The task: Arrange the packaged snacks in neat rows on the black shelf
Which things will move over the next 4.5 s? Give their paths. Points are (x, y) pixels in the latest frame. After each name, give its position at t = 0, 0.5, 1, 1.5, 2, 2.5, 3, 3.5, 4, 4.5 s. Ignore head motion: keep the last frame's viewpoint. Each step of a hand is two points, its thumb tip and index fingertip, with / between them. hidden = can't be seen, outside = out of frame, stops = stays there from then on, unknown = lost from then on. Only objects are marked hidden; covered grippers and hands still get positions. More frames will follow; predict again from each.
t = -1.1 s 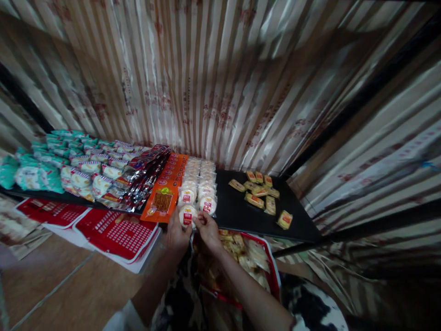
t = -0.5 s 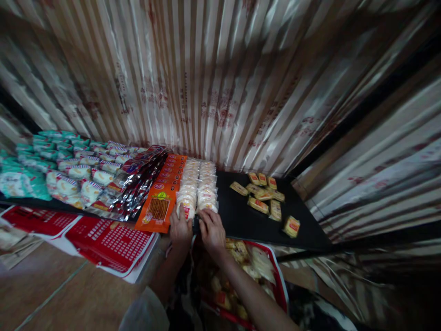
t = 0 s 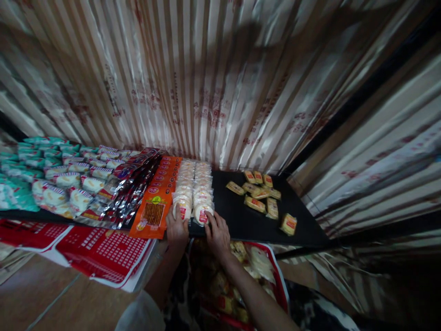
round white rice cracker packet: hidden hidden hidden (253, 269) (248, 265) (222, 264) (194, 236) (203, 222) (204, 216) (202, 216)
left hand: (185, 217)/(179, 204) (186, 216)/(178, 202) (195, 237)/(198, 227) (235, 289)/(244, 286) (231, 276)/(230, 264) (219, 266)/(216, 259) (189, 239)/(185, 226) (199, 229)/(194, 215) (200, 224)/(195, 210) (201, 223)/(195, 212)
right hand: (207, 223)/(206, 212) (207, 224)/(205, 211) (255, 265)/(249, 256) (263, 264)/(258, 261) (262, 260)/(256, 262) (235, 267)/(232, 267) (201, 234)/(203, 235) (208, 224)/(210, 224) (210, 219)/(211, 217) (209, 219)/(212, 207)

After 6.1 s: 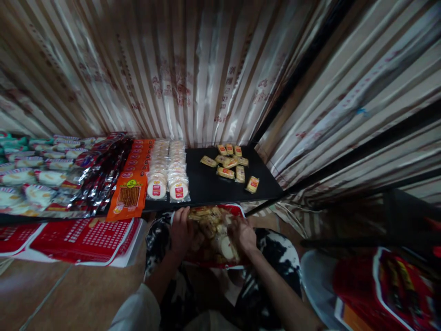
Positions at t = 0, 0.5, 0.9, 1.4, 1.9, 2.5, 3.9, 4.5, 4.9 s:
round white rice cracker packet: hidden (224, 231) (207, 222) (168, 213) (157, 195) (156, 193) stops
round white rice cracker packet: hidden hidden hidden hidden hidden hidden (225, 245) (193, 220) (161, 205)
left hand: (187, 218)/(189, 208) (195, 231)/(200, 225) (193, 225)/(192, 217) (163, 215)/(156, 207) (152, 197)/(146, 190) (160, 197)/(155, 189) (184, 226)/(189, 217) (185, 225)/(185, 221) (162, 214)/(149, 201)

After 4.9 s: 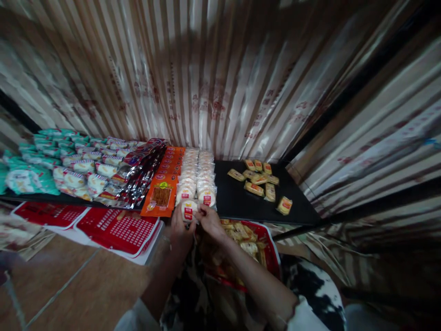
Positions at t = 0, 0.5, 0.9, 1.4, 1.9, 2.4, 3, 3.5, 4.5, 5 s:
round white rice cracker packet: (189, 211) (184, 202) (186, 199) (187, 196) (185, 196) stops
round white rice cracker packet: hidden hidden hidden hidden hidden hidden hidden hidden (241, 260) (251, 255)
left hand: (192, 219)/(181, 204) (189, 205)/(179, 194) (191, 203)/(182, 193) (191, 200)/(183, 190) (190, 204)/(182, 194) (170, 195)/(169, 186) (171, 196)/(169, 187) (172, 196)/(171, 184) (237, 275)/(239, 259) (242, 263)/(244, 261)
right hand: (194, 212)/(196, 215) (192, 205)/(190, 197) (208, 204)/(205, 194) (207, 204)/(205, 194) (208, 207)/(206, 196) (212, 208)/(213, 200) (213, 209)/(214, 201) (214, 209)/(215, 201) (247, 267)/(247, 251) (252, 255)/(254, 237)

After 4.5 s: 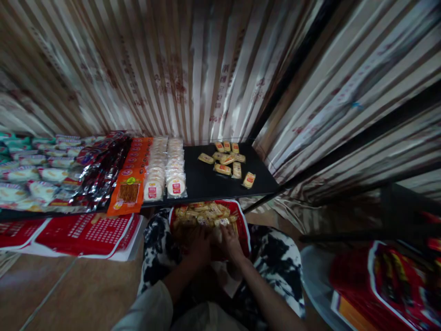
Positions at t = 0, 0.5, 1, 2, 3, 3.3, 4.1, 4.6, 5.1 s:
round white rice cracker packet: (217, 234) (221, 229) (201, 219) (152, 198) (155, 190) stops
left hand: (210, 248)/(212, 234) (212, 237)/(214, 235) (198, 224)/(192, 219) (157, 202)/(142, 192) (161, 194)/(148, 185) (161, 193)/(147, 185) (197, 237)/(203, 232) (195, 241)/(201, 238) (194, 242)/(201, 242)
right hand: (220, 239)/(221, 226) (220, 228)/(222, 213) (212, 220)/(207, 209) (158, 196)/(157, 193) (177, 191)/(178, 180) (177, 191)/(177, 180) (219, 242)/(220, 230) (224, 246)/(218, 230) (226, 237)/(223, 226)

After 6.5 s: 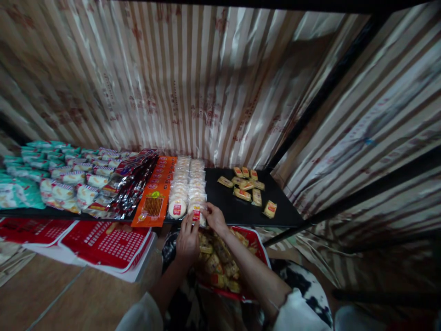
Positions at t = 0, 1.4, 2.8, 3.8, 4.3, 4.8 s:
left hand: (195, 232)/(200, 220) (186, 221)/(184, 210) (175, 220)/(177, 209) (178, 215)/(180, 204) (170, 202)/(170, 193) (171, 160)/(177, 163)
right hand: (201, 209)/(200, 207) (200, 210)/(207, 199) (198, 212)/(205, 201) (201, 211)/(208, 200) (212, 202)/(216, 196) (211, 165)/(208, 166)

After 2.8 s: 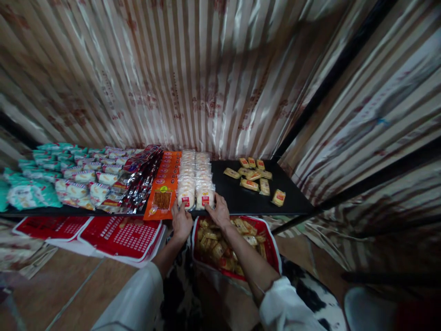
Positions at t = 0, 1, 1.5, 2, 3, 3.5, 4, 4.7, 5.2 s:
left hand: (185, 212)/(186, 202) (187, 208)/(189, 197) (178, 195)/(178, 187) (177, 155)/(182, 157) (172, 163)/(177, 163) unknown
right hand: (207, 203)/(213, 192) (210, 203)/(216, 192) (220, 194)/(224, 187) (217, 157)/(213, 158) (223, 160)/(217, 159) (221, 174)/(218, 173) (201, 148)/(199, 147) unknown

